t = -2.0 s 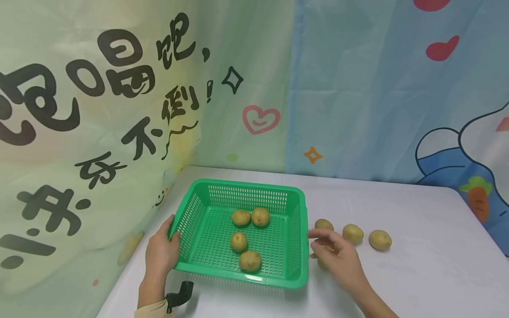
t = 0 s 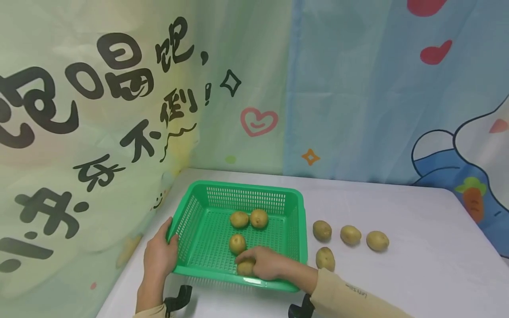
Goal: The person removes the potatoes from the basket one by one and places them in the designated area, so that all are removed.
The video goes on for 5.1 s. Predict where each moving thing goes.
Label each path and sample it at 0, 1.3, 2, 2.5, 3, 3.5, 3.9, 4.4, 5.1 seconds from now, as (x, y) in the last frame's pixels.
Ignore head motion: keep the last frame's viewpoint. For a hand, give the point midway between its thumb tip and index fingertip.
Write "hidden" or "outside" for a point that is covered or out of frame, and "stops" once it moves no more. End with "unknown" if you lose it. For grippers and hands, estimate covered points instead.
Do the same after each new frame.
yellow potato: (247, 267) (254, 242) (291, 239) (329, 259) (372, 273) (364, 277) (355, 268) (354, 266) (354, 263)
right hand: (251, 265) (257, 243) (293, 235) (330, 249) (368, 265) (362, 268) (355, 263) (354, 259) (359, 245)

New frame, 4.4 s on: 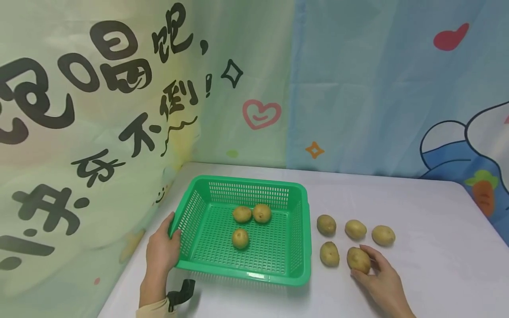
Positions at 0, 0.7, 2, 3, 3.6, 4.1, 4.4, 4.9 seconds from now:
yellow potato: (262, 213) (262, 213) (262, 213) (262, 213) (261, 216) (260, 222) (262, 224) (264, 213)
right hand: (359, 254) (364, 240) (279, 188) (266, 198) (262, 213) (261, 221) (263, 221) (264, 211)

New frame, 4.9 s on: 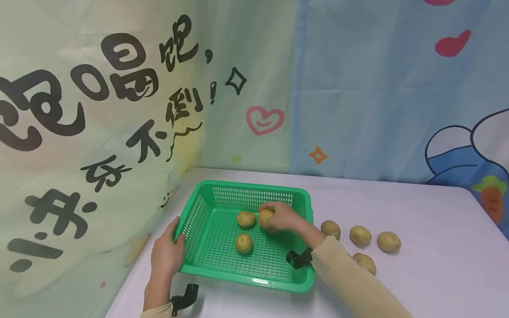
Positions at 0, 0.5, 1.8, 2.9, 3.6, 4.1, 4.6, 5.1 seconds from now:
yellow potato: (267, 218) (265, 211) (316, 228) (393, 266) (394, 277) stops
right hand: (268, 216) (267, 210) (316, 223) (391, 254) (395, 267) stops

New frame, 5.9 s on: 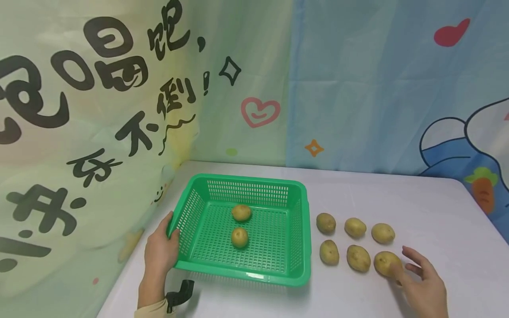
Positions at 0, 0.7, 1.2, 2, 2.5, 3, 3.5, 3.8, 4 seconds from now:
right hand: (401, 250) (330, 221) (292, 218) (256, 205) (249, 200) (244, 216) (240, 234) (244, 244) (246, 247)

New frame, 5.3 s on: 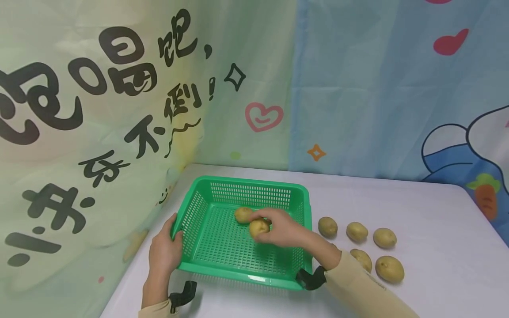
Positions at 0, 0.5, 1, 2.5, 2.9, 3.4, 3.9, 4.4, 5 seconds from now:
yellow potato: (259, 229) (276, 232) (302, 238) (332, 286) (335, 290) stops
right hand: (258, 228) (274, 227) (301, 232) (330, 277) (331, 285) (331, 284) (337, 275) (309, 246) (261, 219)

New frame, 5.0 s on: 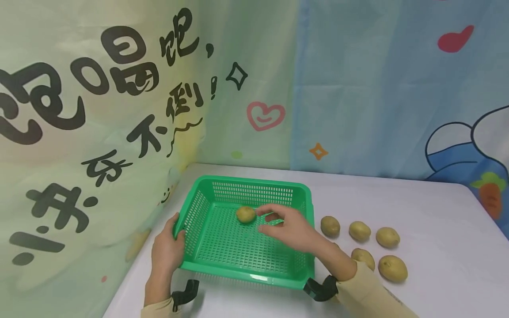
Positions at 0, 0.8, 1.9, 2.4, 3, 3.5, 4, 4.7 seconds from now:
yellow potato: (246, 215) (245, 214) (241, 216) (251, 202) (284, 207) (309, 220) (342, 246) (382, 290)
right hand: (263, 218) (247, 206) (245, 214) (251, 199) (281, 204) (305, 214) (339, 235) (376, 276)

